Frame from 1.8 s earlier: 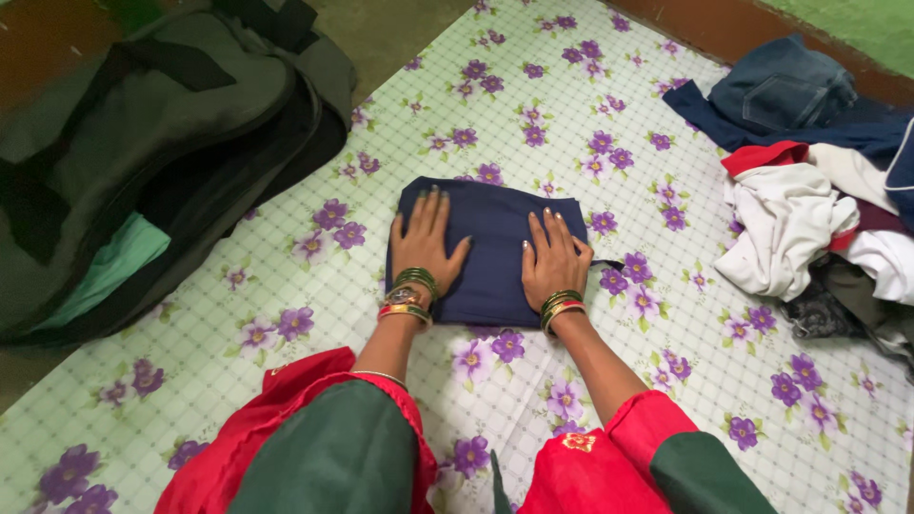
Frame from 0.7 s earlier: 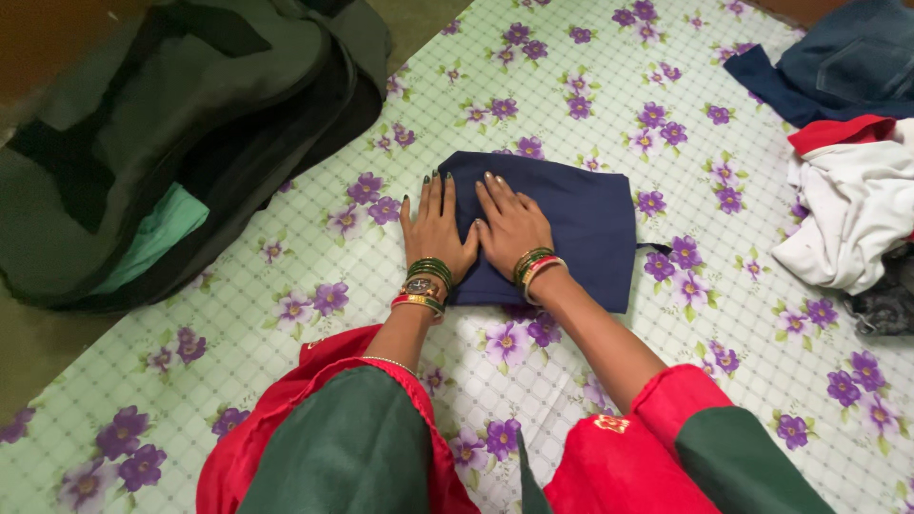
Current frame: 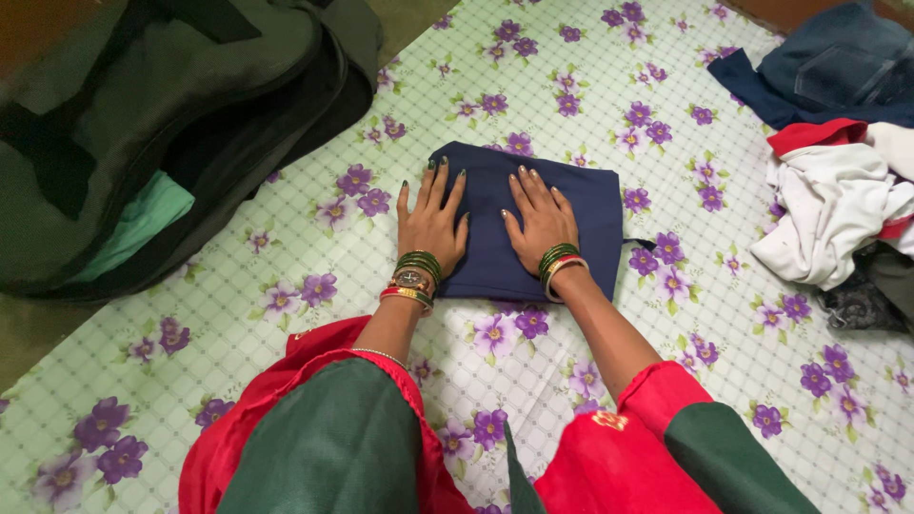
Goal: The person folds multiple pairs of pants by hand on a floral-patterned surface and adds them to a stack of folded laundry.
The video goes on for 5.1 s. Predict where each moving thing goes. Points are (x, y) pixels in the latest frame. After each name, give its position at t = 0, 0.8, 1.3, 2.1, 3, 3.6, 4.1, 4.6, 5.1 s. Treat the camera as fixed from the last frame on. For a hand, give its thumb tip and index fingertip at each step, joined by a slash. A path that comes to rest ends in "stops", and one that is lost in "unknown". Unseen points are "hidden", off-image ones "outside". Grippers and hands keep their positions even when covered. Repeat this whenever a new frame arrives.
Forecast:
navy blue pants: (500, 226) (500, 226) (500, 226) (519, 233) (564, 230) (579, 221) (540, 235) (408, 217) (435, 207)
left hand: (465, 218)/(459, 171) (465, 219)/(458, 174) (538, 222)/(523, 176) (470, 217)/(439, 168) (516, 246)/(507, 195) (528, 254)/(521, 205) (514, 219)/(510, 193) (434, 147)/(433, 127) (396, 157)/(369, 128)
right hand: (506, 214)/(514, 175) (582, 222)/(605, 193) (595, 229)/(615, 203) (600, 229)/(617, 203) (640, 211)/(702, 166) (658, 227)/(692, 211) (595, 148)/(622, 105) (503, 154)/(501, 141) (554, 230)/(563, 200)

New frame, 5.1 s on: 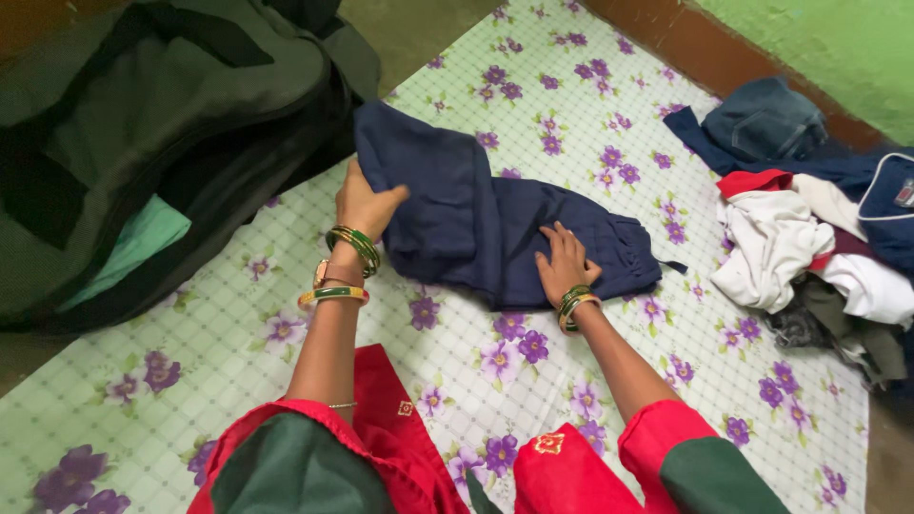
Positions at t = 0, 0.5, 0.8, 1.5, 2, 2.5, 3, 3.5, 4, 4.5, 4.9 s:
left hand: (402, 186)/(375, 158) (396, 210)/(374, 156) (483, 250)/(452, 198) (458, 274)/(458, 209) (439, 243)/(457, 208) (452, 199)/(451, 161) (408, 159)/(385, 130) (379, 166)/(366, 115) (463, 243)/(458, 202) (413, 212)/(391, 175) (410, 215)/(392, 181)
right hand: (540, 258)/(547, 231) (580, 265)/(583, 237) (579, 265)/(583, 238) (579, 266)/(584, 239) (582, 265)/(585, 239) (543, 238)/(561, 212) (560, 248)/(564, 221) (574, 253)/(577, 226) stops

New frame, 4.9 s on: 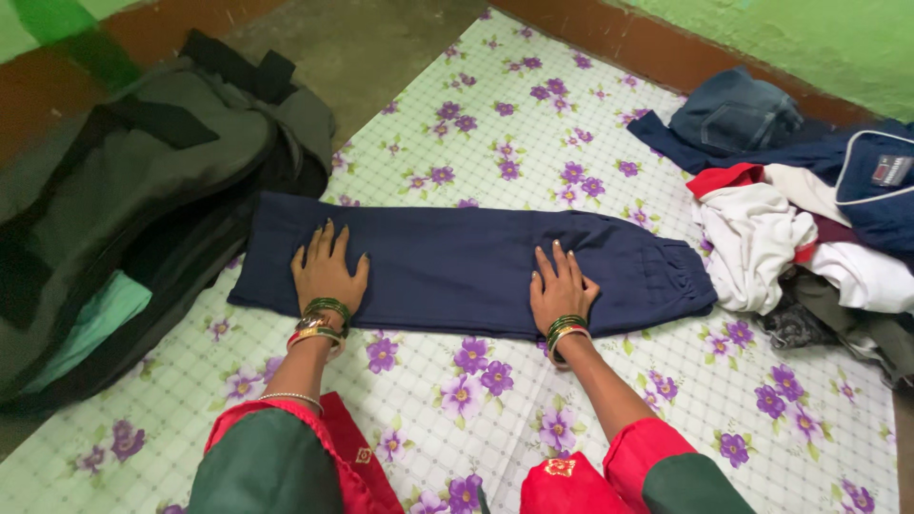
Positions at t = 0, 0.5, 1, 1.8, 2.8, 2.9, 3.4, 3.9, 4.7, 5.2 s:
left hand: (364, 258)/(343, 227) (362, 260)/(342, 227) (360, 259)/(340, 227) (361, 260)/(341, 228) (362, 259)/(345, 225) (361, 259)/(345, 225) (393, 270)/(367, 233) (417, 276)/(389, 236) (397, 258)/(382, 218) (326, 238)/(306, 206)
right hand: (535, 276)/(538, 249) (531, 281)/(535, 253) (531, 278)/(535, 250) (534, 277)/(536, 249) (517, 264)/(523, 235) (479, 264)/(486, 231) (489, 274)/(496, 242) (507, 273)/(521, 250) (488, 277)/(496, 247) (489, 277)/(497, 249)

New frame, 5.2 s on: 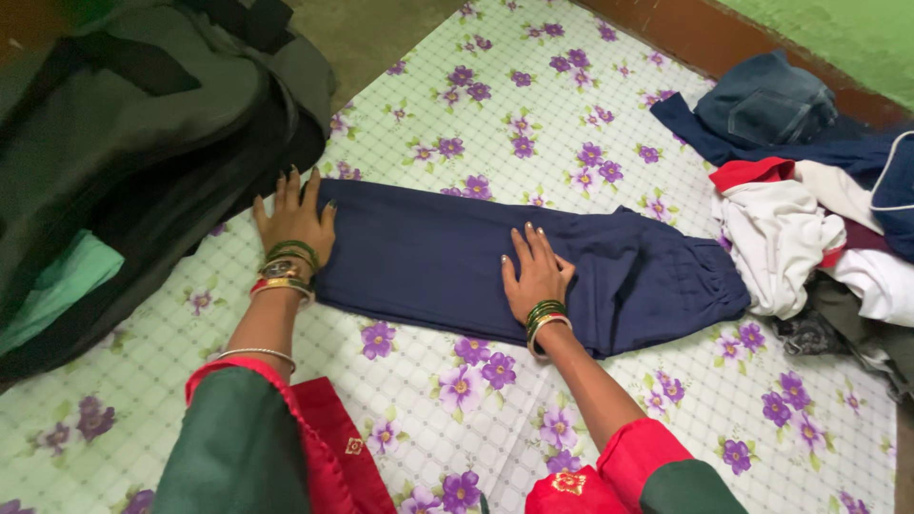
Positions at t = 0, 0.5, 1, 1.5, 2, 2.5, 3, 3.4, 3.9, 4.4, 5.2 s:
navy blue pants: (488, 266) (491, 267) (488, 266) (493, 266) (489, 265) (414, 251) (447, 244) (458, 252) (452, 255) (452, 255) (443, 248)
left hand: (333, 208)/(313, 172) (408, 221)/(417, 188) (401, 214)/(415, 202) (347, 232)/(364, 218) (341, 235)/(284, 173) (250, 216)/(229, 141) (446, 279)/(445, 238) (440, 249)/(419, 207) (436, 250)/(417, 210) (432, 249)/(415, 214) (510, 299)/(511, 280)
right hand: (506, 260)/(515, 231) (514, 261)/(520, 237) (511, 259)/(525, 227) (513, 256)/(522, 232) (508, 255)/(521, 236) (442, 246)/(443, 225) (489, 267)/(492, 232) (507, 264)/(518, 225) (587, 259)/(612, 227) (591, 277)/(610, 244) (601, 298)/(596, 284)

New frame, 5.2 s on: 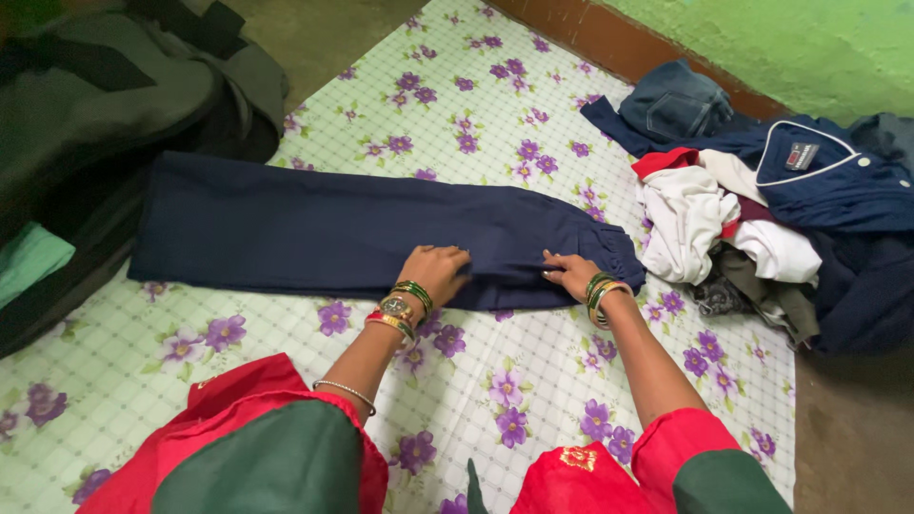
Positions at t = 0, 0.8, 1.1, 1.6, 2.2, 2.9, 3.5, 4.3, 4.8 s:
navy blue pants: (400, 236) (408, 241) (411, 238) (420, 222) (420, 219) (420, 218) (418, 247) stops
left hand: (464, 278)/(464, 261) (348, 218)/(348, 209) (344, 148)/(340, 134) (410, 254)/(409, 215) (400, 282)/(391, 258) (390, 278)/(389, 276) (398, 298)/(389, 293) (408, 255)/(387, 218) (409, 252)/(385, 210)
right hand: (547, 277)/(542, 265) (606, 255)/(603, 237) (622, 186)/(621, 176) (532, 247)/(534, 212) (517, 269)/(519, 236) (511, 296)/(514, 283) (503, 271)/(506, 266) (507, 196)/(509, 188) (494, 197)/(495, 176)

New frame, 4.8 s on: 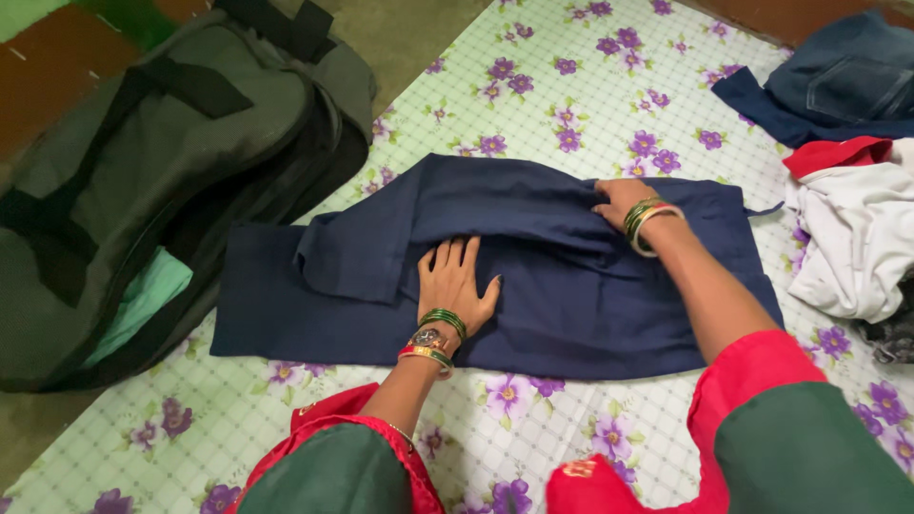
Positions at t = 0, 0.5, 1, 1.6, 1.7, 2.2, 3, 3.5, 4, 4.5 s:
navy blue pants: (507, 266) (523, 258) (524, 259) (524, 260) (527, 259) (545, 254) (536, 256) stops
left hand: (498, 279)/(473, 233) (497, 279)/(480, 235) (494, 281)/(478, 240) (496, 282)/(483, 242) (500, 280)/(487, 239) (529, 276)/(513, 232) (462, 258)/(454, 225) (384, 132)/(369, 124) (502, 236)/(506, 211) (498, 226)/(511, 201)
right hand: (597, 205)/(600, 179) (655, 189)/(675, 168) (663, 243)/(680, 218) (595, 256)/(629, 234) (602, 252)/(635, 228) (627, 248)/(662, 223) (568, 264)/(602, 233) (569, 265)/(599, 236) (574, 264)/(603, 234) (584, 262)/(593, 254)

